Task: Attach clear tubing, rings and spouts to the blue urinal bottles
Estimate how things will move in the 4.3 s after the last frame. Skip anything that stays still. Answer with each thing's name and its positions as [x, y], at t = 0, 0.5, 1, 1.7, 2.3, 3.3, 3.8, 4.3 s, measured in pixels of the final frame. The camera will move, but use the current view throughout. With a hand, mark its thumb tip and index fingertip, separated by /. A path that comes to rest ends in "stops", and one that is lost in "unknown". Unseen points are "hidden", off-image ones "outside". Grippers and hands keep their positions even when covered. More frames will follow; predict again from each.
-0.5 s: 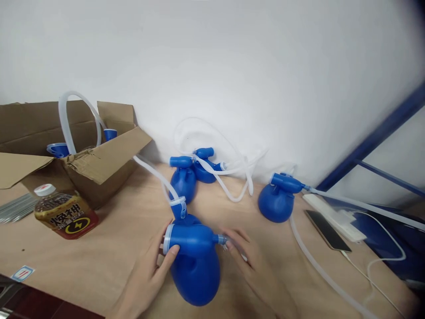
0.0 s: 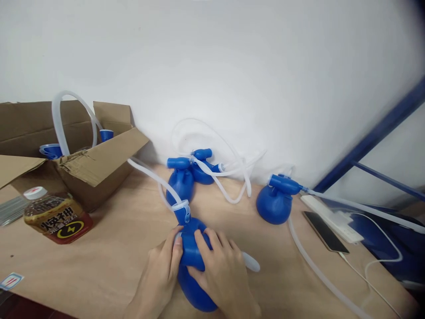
blue urinal bottle: [194, 279] [205, 280] [223, 284] [243, 284] [235, 276] [243, 278] [244, 284] [229, 263]
blue spout: [194, 248] [209, 241] [239, 263] [242, 257] [245, 267] [253, 267] [246, 274] [237, 275]
clear corrugated tube: [136, 164] [136, 162] [118, 177] [87, 203] [87, 201] [99, 201] [102, 201] [104, 201]
translucent plastic cap: [178, 239] [175, 245] [176, 229] hidden hidden hidden hidden [211, 204]
white plastic ring: hidden [196, 237] [223, 262] [229, 255] [199, 238] [205, 205] stops
left hand: [178, 236]/[184, 227] [176, 230]/[171, 227] [181, 224]/[177, 219] [220, 259]/[217, 256] [199, 243]/[189, 250] [234, 288]/[226, 245] [243, 284]/[232, 267] [232, 295]/[225, 261]
right hand: [191, 260]/[193, 230] [202, 251]/[207, 223] [252, 276]/[235, 243] [240, 263]/[239, 235] [244, 270]/[240, 245] [294, 257]/[284, 283] unknown

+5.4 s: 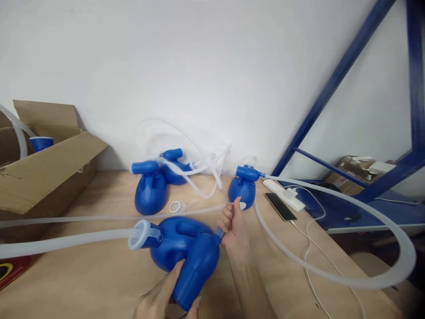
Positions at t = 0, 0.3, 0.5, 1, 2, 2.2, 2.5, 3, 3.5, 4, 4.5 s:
blue urinal bottle: [179, 248] [174, 246] [194, 262] [206, 281] [205, 271] [211, 273] [210, 272] [213, 276] [211, 275] stops
blue spout: [201, 268] [198, 268] [200, 263] [207, 267] [119, 268] [154, 240] [198, 226] stops
clear corrugated tube: [19, 227] [14, 226] outside outside outside outside outside outside outside outside outside

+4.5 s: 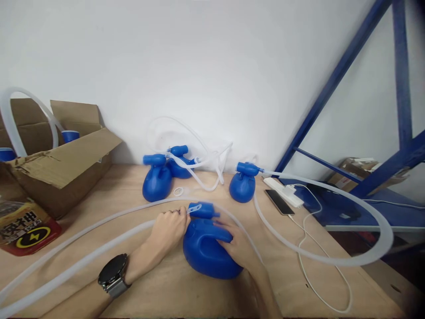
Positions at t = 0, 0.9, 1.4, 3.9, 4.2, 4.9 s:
blue urinal bottle: [210, 250] [212, 251] [214, 249] [210, 239] stops
clear corrugated tube: [27, 270] [82, 249] [82, 249] [141, 237] [144, 238] [162, 252]
white plastic ring: hidden [183, 225] [180, 222] [174, 189] stops
left hand: [185, 214]/[181, 217] [188, 230]/[179, 237] [185, 226]/[167, 234] unknown
right hand: [215, 236]/[211, 223] [220, 238]/[214, 225] [223, 241]/[216, 227] [252, 260]/[254, 239] [246, 251]/[249, 236] [249, 183]/[258, 176]

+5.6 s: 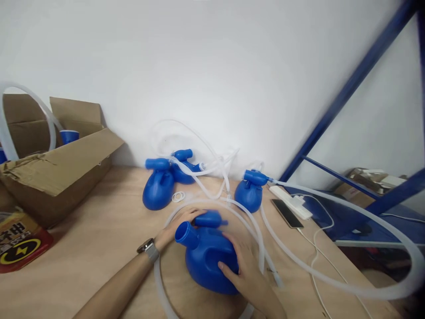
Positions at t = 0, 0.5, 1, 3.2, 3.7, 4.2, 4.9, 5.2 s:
blue urinal bottle: [210, 260] [211, 260] [217, 254] [125, 198] stops
blue spout: [209, 219] [208, 222] [196, 244] [119, 171] stops
blue urinal bottle: [158, 190] [158, 190] [158, 190] [160, 191] [137, 226] [207, 259] stops
blue spout: [157, 164] [157, 164] [157, 164] [159, 164] [142, 178] [209, 216] [207, 216] [204, 216]
clear corrugated tube: [214, 197] [214, 197] [214, 197] [215, 198] [231, 186] [275, 209] stops
translucent plastic cap: hidden hidden hidden [145, 163] [116, 174] [190, 215] [181, 216] [178, 217]
left hand: [202, 225]/[205, 210] [201, 234]/[191, 231] [192, 256]/[181, 255] [158, 182]/[160, 176] [142, 213]/[139, 200] [212, 259]/[215, 238] [193, 208]/[194, 213] unknown
right hand: [223, 260]/[223, 232] [213, 265]/[220, 237] [214, 253]/[225, 233] unknown

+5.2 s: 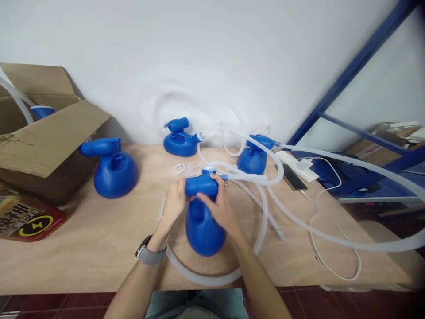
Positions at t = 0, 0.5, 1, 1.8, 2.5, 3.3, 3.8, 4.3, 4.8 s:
blue urinal bottle: [205, 226] [201, 231] [201, 231] [203, 233] [204, 234] [201, 238] [206, 240] [213, 234] [213, 224]
blue spout: [201, 186] [201, 187] [201, 186] [201, 190] [202, 192] [194, 195] [197, 195] [204, 195] [204, 192]
clear corrugated tube: [280, 171] [275, 174] [274, 173] [273, 174] [277, 171] [273, 169] [274, 159] [269, 157] [265, 152]
translucent plastic cap: [178, 188] [173, 189] [168, 173] stops
white plastic ring: hidden [182, 188] [182, 188] [175, 174] stops
right hand: [200, 192]/[209, 174] [201, 194]/[212, 178] [202, 193]/[214, 176] [204, 196]/[213, 179] [230, 183]/[222, 193] [239, 177]/[229, 181] [251, 159]/[237, 169] [248, 153]/[237, 162] [248, 148]/[239, 155]

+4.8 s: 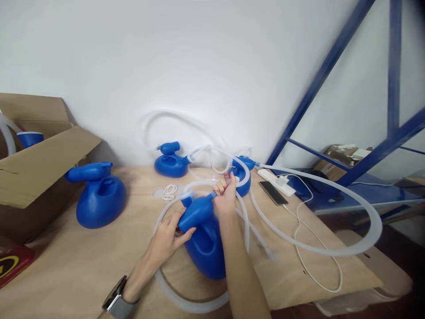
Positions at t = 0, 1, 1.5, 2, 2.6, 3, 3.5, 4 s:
blue urinal bottle: [206, 246] [208, 255] [210, 253] [215, 255] [215, 255] [218, 258] [220, 249] [222, 252]
blue spout: [196, 213] [200, 216] [205, 214] [209, 221] [208, 223] [209, 231] [212, 223] [211, 226]
clear corrugated tube: [247, 173] [250, 184] [252, 173] [248, 176] [247, 176] [247, 176] [248, 177] [226, 185]
left hand: [193, 226]/[188, 211] [198, 228]/[191, 209] [189, 200]/[198, 191] [200, 202]/[204, 204] [202, 195]/[201, 192] [199, 196]/[203, 192] [200, 186]/[202, 189] [179, 169]/[180, 172]

